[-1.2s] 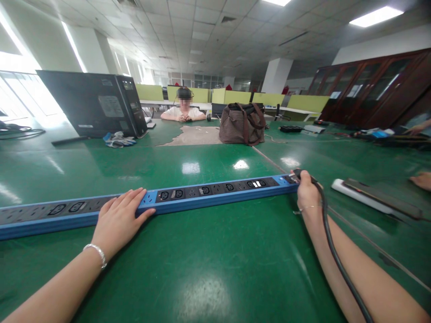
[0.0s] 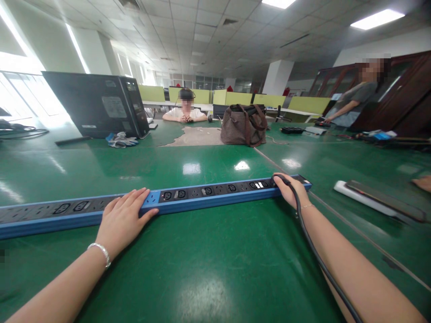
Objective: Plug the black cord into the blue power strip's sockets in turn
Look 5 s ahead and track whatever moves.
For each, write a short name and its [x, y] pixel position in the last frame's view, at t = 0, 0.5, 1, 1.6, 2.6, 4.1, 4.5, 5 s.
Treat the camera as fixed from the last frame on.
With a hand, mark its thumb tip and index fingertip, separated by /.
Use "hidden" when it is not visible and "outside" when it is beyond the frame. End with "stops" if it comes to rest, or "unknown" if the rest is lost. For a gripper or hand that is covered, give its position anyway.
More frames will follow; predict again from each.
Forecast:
black power cord with plug: [308, 239] [306, 237] [303, 238] [324, 237] [275, 236] [268, 242] [270, 238] [270, 242]
right hand: [276, 178]/[273, 176] [275, 180]/[272, 176] [276, 181]/[273, 177] [297, 173]/[289, 172] [246, 181]/[244, 175] [243, 185]/[241, 179] stops

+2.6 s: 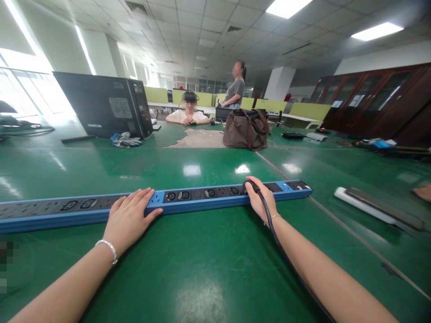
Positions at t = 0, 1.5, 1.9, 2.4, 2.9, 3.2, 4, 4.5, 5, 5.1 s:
black power cord with plug: [276, 240] [269, 245] [270, 242] [271, 245] [271, 245] [300, 244] [302, 238] stops
right hand: [248, 184]/[246, 178] [245, 189]/[243, 183] [246, 189]/[245, 182] [246, 188]/[244, 183] [248, 186]/[245, 183] [278, 177]/[269, 175] unknown

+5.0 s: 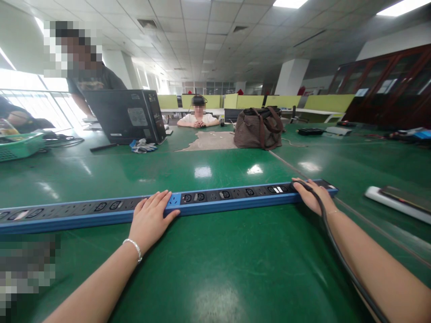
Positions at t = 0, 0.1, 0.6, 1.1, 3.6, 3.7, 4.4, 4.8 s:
black power cord with plug: [333, 240] [330, 242] [328, 237] [326, 233] [350, 247] [348, 247] [345, 247] [343, 248]
right hand: [294, 185]/[290, 181] [296, 184]/[291, 179] [295, 184]/[293, 180] [295, 185]/[293, 180] [307, 180]/[301, 180] [305, 181]/[299, 180] [305, 184]/[303, 179] [306, 185]/[303, 179]

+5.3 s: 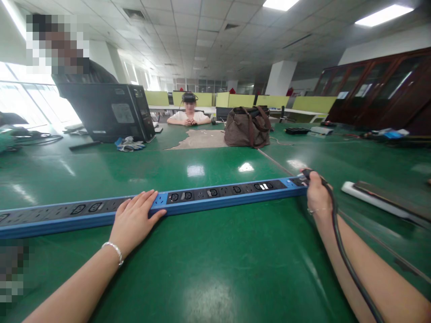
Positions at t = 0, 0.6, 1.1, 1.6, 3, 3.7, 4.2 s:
black power cord with plug: [339, 238] [315, 240] [317, 241] [317, 241] [311, 241] [310, 245] [327, 240]
right hand: [307, 174]/[298, 172] [282, 177]/[278, 176] [283, 178]/[278, 177] [284, 178]/[278, 177] [280, 182]/[278, 176] [281, 182]/[278, 177] [306, 173]/[299, 169]

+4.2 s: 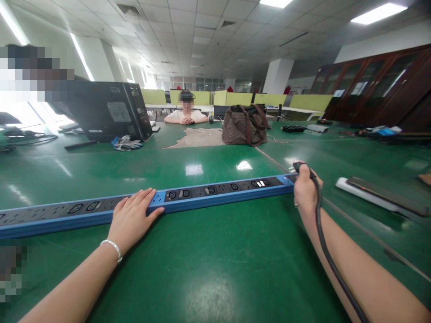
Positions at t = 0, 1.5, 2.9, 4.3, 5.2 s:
black power cord with plug: [321, 234] [269, 243] [270, 234] [270, 233] [223, 237]
right hand: [301, 170]/[295, 166] [244, 184]/[246, 177] [245, 184]/[244, 180] [240, 181]/[235, 180] [198, 184]/[200, 182]

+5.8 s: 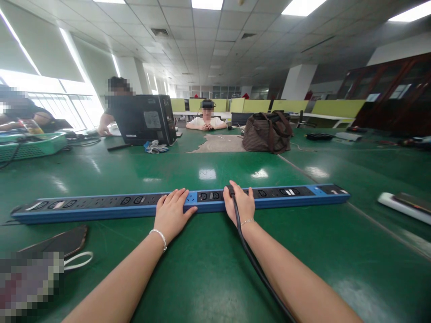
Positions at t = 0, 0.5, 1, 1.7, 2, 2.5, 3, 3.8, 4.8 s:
black power cord with plug: [244, 245] [239, 247] [239, 246] [235, 245] stops
left hand: [194, 206]/[189, 192] [194, 206]/[189, 192] [194, 206]/[188, 192] [219, 207]/[221, 188] [228, 200]/[230, 189] [228, 198]/[229, 190] [231, 204]/[232, 195] [227, 203]/[231, 195] [231, 204]/[232, 195]
right hand: [226, 188]/[229, 182] [226, 194]/[226, 188] [226, 197]/[226, 187] [232, 205]/[227, 187] [239, 200]/[230, 190] [238, 193]/[235, 190] [239, 193]/[238, 197] [238, 195]/[235, 197] [241, 197]/[235, 196]

